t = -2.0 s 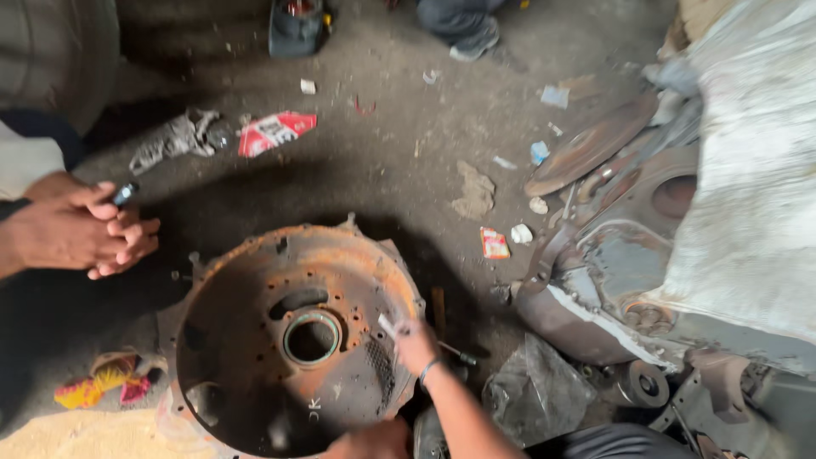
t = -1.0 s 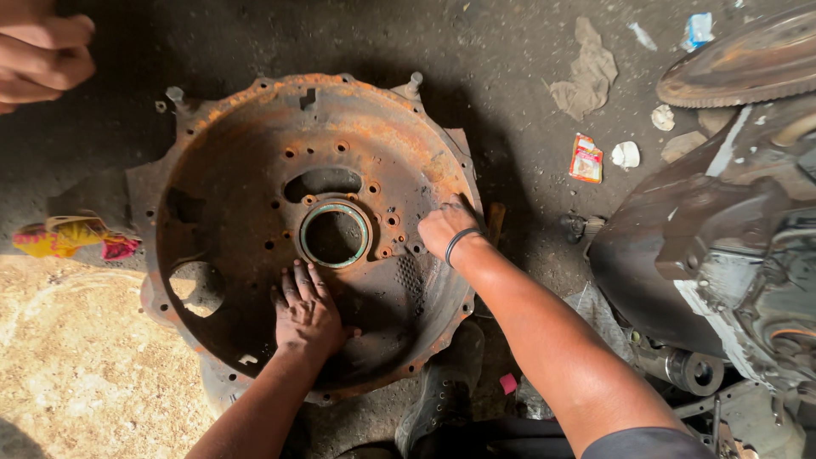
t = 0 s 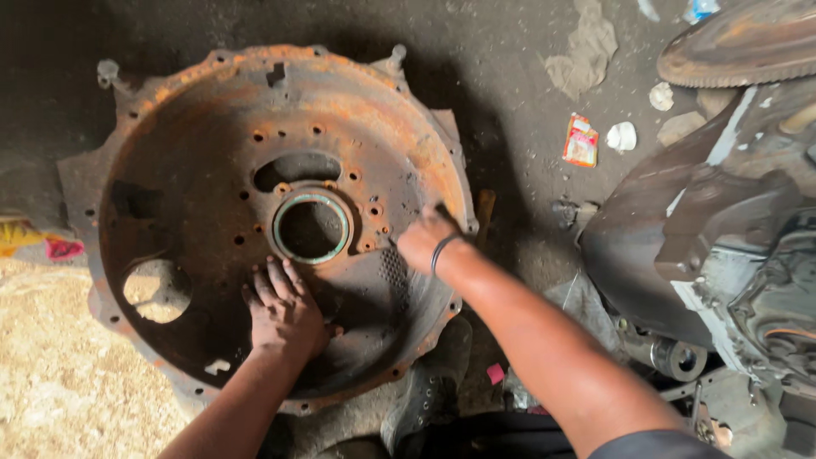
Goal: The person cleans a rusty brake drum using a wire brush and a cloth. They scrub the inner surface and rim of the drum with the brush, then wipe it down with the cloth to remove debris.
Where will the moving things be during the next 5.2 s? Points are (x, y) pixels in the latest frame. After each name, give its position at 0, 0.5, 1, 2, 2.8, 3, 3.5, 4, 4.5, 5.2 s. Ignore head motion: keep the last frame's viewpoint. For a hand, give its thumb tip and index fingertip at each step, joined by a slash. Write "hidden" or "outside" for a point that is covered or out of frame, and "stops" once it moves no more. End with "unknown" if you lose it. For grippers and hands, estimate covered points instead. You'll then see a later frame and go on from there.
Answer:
right hand: (419, 237)/(424, 245) (419, 209)/(424, 214) (428, 218)/(429, 222) (420, 226)/(421, 232) (423, 224)/(426, 230) (421, 231)/(422, 231) (424, 228)/(422, 226) (427, 227)/(427, 225) (436, 237)/(439, 235) (422, 243)/(420, 251)

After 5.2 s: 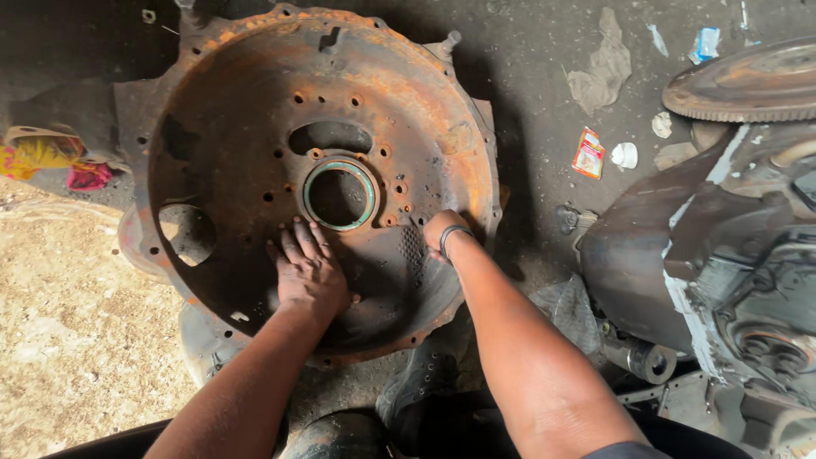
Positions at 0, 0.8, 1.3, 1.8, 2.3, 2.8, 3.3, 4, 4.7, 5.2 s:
right hand: (429, 234)/(425, 242) (444, 216)/(445, 215) (438, 238)/(439, 239) (433, 221)/(430, 219) (440, 212)/(436, 211) (432, 222)/(431, 220) (430, 221)/(426, 219) (434, 224)/(429, 222) (436, 226)/(429, 226) (442, 250)/(442, 252)

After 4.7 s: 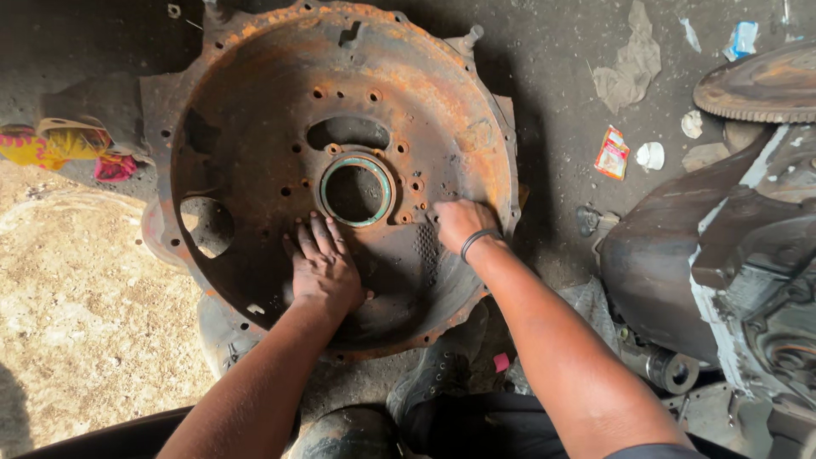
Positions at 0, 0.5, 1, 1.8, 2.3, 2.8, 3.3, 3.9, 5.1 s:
right hand: (448, 224)/(441, 224) (454, 248)/(453, 251) (433, 260)/(436, 264) (443, 249)/(446, 253) (446, 259)/(447, 261) (457, 275)/(454, 271) (462, 271)/(459, 266) (459, 255)/(458, 254) (459, 254)/(454, 253)

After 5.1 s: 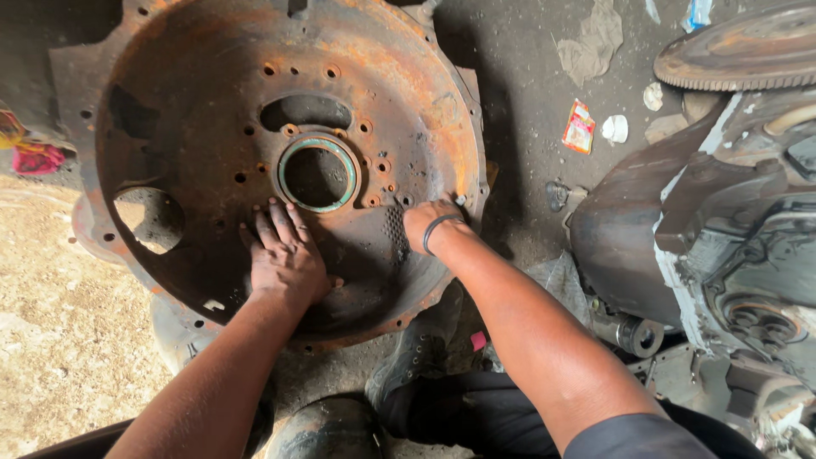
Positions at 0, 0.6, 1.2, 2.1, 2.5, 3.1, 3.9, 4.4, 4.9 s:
small flat metal scraping tool: hidden hidden hidden hidden (441, 217) (465, 219) (431, 268) (407, 302) hidden
left hand: (340, 281)/(285, 201) (341, 279)/(287, 201) (342, 279)/(287, 200) (344, 274)/(287, 200) (326, 258)/(289, 201) (343, 260)/(314, 223) (317, 252)/(293, 203) (312, 251)/(291, 203) (320, 249)/(291, 202)
right hand: (426, 237)/(421, 237) (420, 242)/(417, 237) (420, 236)/(421, 237) (412, 254)/(413, 255) (454, 216)/(445, 213) (491, 222)/(480, 219) (457, 243)/(460, 243) (438, 289)/(433, 286) (449, 268)/(447, 266)

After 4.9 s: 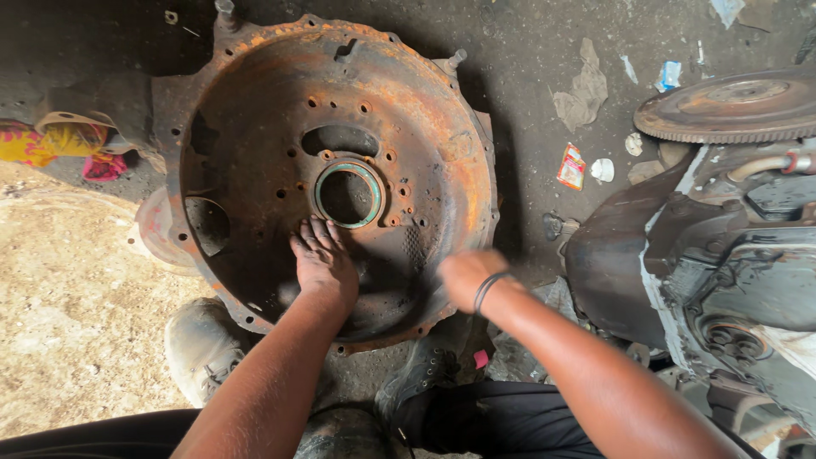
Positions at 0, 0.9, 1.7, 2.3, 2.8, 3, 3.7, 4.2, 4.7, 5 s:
rusty round metal drum housing: (337, 185) (334, 185) (363, 192) (359, 196) (364, 196) (363, 195) (359, 193) (355, 194) (352, 190) (347, 190)
small flat metal scraping tool: hidden hidden (381, 247) (333, 256) (316, 275) (372, 232) hidden hidden hidden hidden
left hand: (349, 261)/(326, 218) (341, 260)/(325, 218) (321, 255)/(309, 234) (190, 209)/(151, 219) (196, 205)/(160, 216) (189, 201)/(149, 212) (139, 196)/(128, 221) (138, 197)/(131, 222) (134, 196)/(117, 222) (129, 195)/(122, 220)
right hand: (464, 280)/(462, 279) (481, 239)/(480, 238) (399, 252)/(391, 250) (357, 259)/(357, 261) (343, 270)/(340, 273) (375, 240)/(375, 242) (318, 261)/(319, 266) (300, 256)/(302, 258) (303, 256)/(309, 259) (320, 265)/(319, 267)

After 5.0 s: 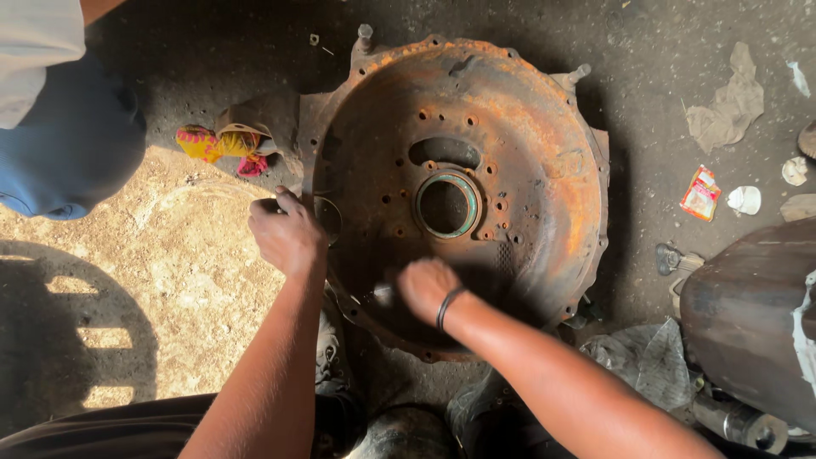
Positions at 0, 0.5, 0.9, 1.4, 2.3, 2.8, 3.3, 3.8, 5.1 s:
right hand: (421, 267)/(419, 267) (430, 271)/(434, 270) (408, 269)/(413, 266) (413, 275)/(425, 288) (441, 316)/(441, 320) (434, 323)/(429, 326) (421, 324)/(420, 322) (406, 315)/(398, 313) (393, 301)/(382, 296)

